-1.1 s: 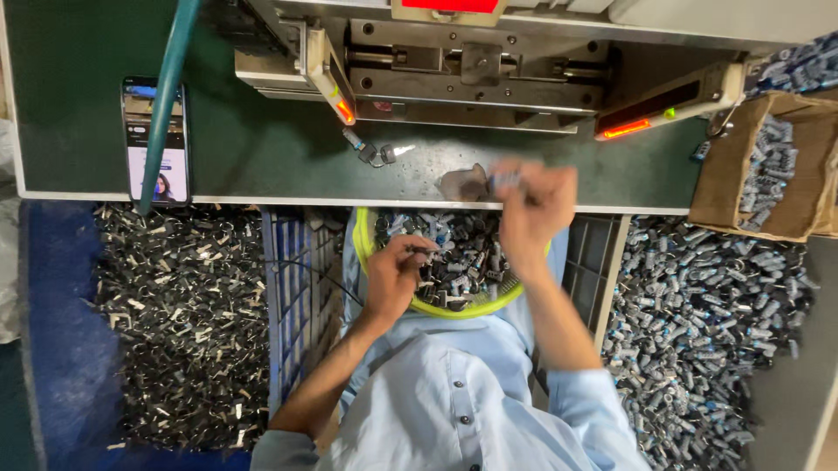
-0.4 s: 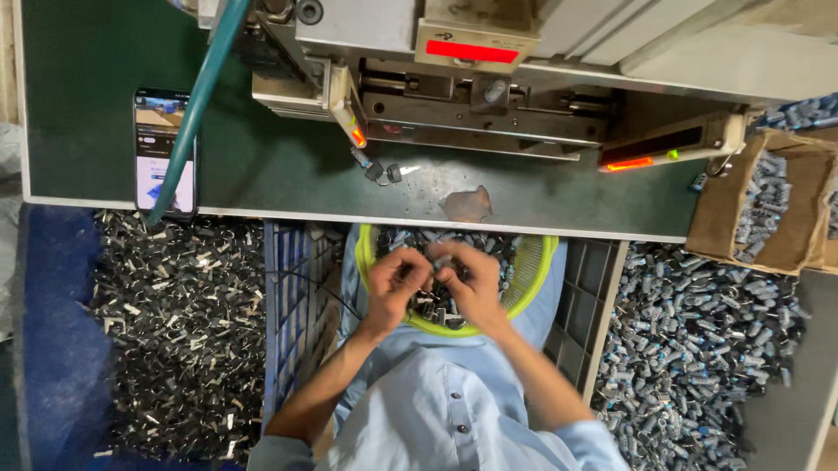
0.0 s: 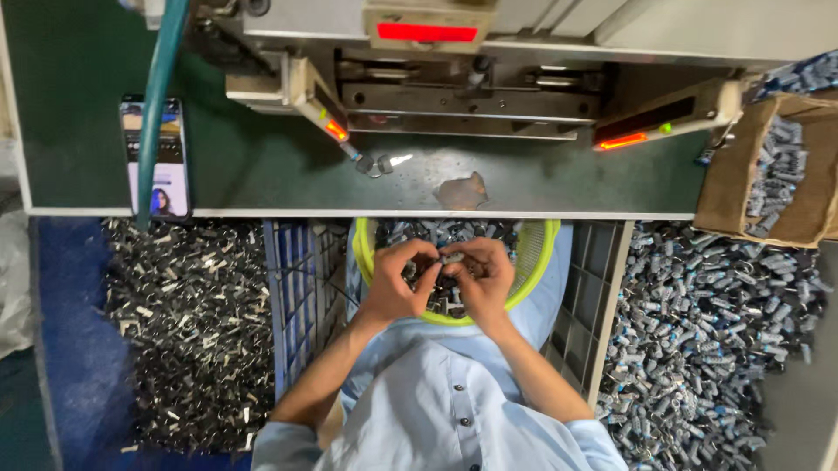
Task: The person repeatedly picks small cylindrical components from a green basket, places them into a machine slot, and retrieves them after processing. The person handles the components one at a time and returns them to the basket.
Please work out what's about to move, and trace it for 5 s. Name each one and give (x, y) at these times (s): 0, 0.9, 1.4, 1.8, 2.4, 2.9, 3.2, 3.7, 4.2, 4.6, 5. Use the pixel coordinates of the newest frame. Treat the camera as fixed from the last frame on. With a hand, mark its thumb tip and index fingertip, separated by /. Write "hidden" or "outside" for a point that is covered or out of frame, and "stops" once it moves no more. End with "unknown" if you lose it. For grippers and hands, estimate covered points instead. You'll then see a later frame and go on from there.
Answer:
small grey cylindrical component: (452, 258) (477, 78) (467, 76) (467, 76) hidden hidden hidden hidden hidden hidden hidden
small grey cylindrical component: hidden hidden hidden (436, 267) (444, 263) (486, 78) (477, 73) (469, 83) hidden hidden hidden
small grey cylindrical component: hidden hidden hidden hidden hidden hidden hidden (436, 262) (467, 245) (471, 76) (456, 76)
left hand: (437, 268)/(433, 259) (402, 248)/(406, 253) (422, 230)/(423, 232) (433, 264)/(438, 252) (423, 276)/(436, 266) (422, 265)/(424, 257) (416, 260)/(423, 265) (434, 263)/(429, 252) (348, 315)/(359, 311) (420, 255)/(415, 248) (446, 234)/(455, 223)
right hand: (446, 261)/(454, 250) (508, 98)/(485, 89) (453, 259)/(451, 250) (440, 279)/(446, 257) (447, 257)/(459, 248) (511, 101)/(509, 92) (504, 99)/(487, 90) (448, 269)/(448, 258) (464, 241)/(480, 234) (491, 90)/(485, 72) (499, 106)/(486, 90)

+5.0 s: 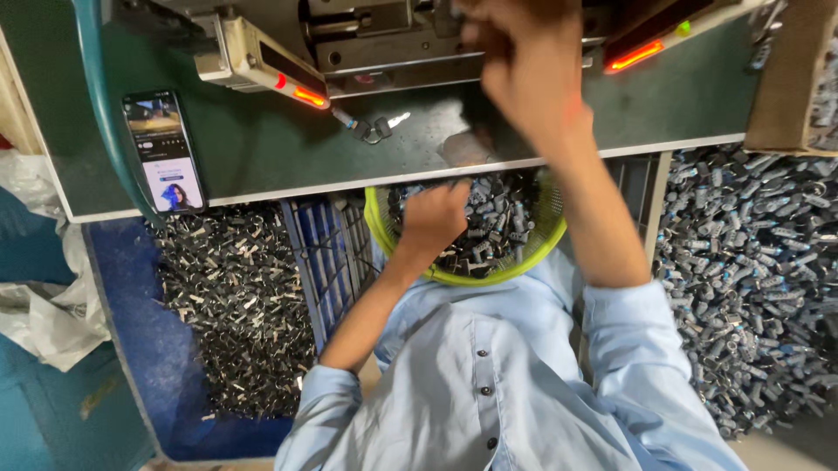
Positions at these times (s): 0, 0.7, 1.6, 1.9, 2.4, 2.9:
small grey cylindrical component: hidden (493, 229) (499, 173) outside (462, 3) (462, 3)
left hand: (462, 191)/(472, 179) (477, 243)/(502, 239) (439, 234)/(437, 233) (428, 227)/(439, 234) (428, 221)/(443, 228) (457, 224)/(449, 212)
right hand: (496, 36)/(477, 19) (494, 226)/(481, 211) (493, 180)/(519, 152) outside (509, 42)/(488, 26) (472, 217)/(484, 207)

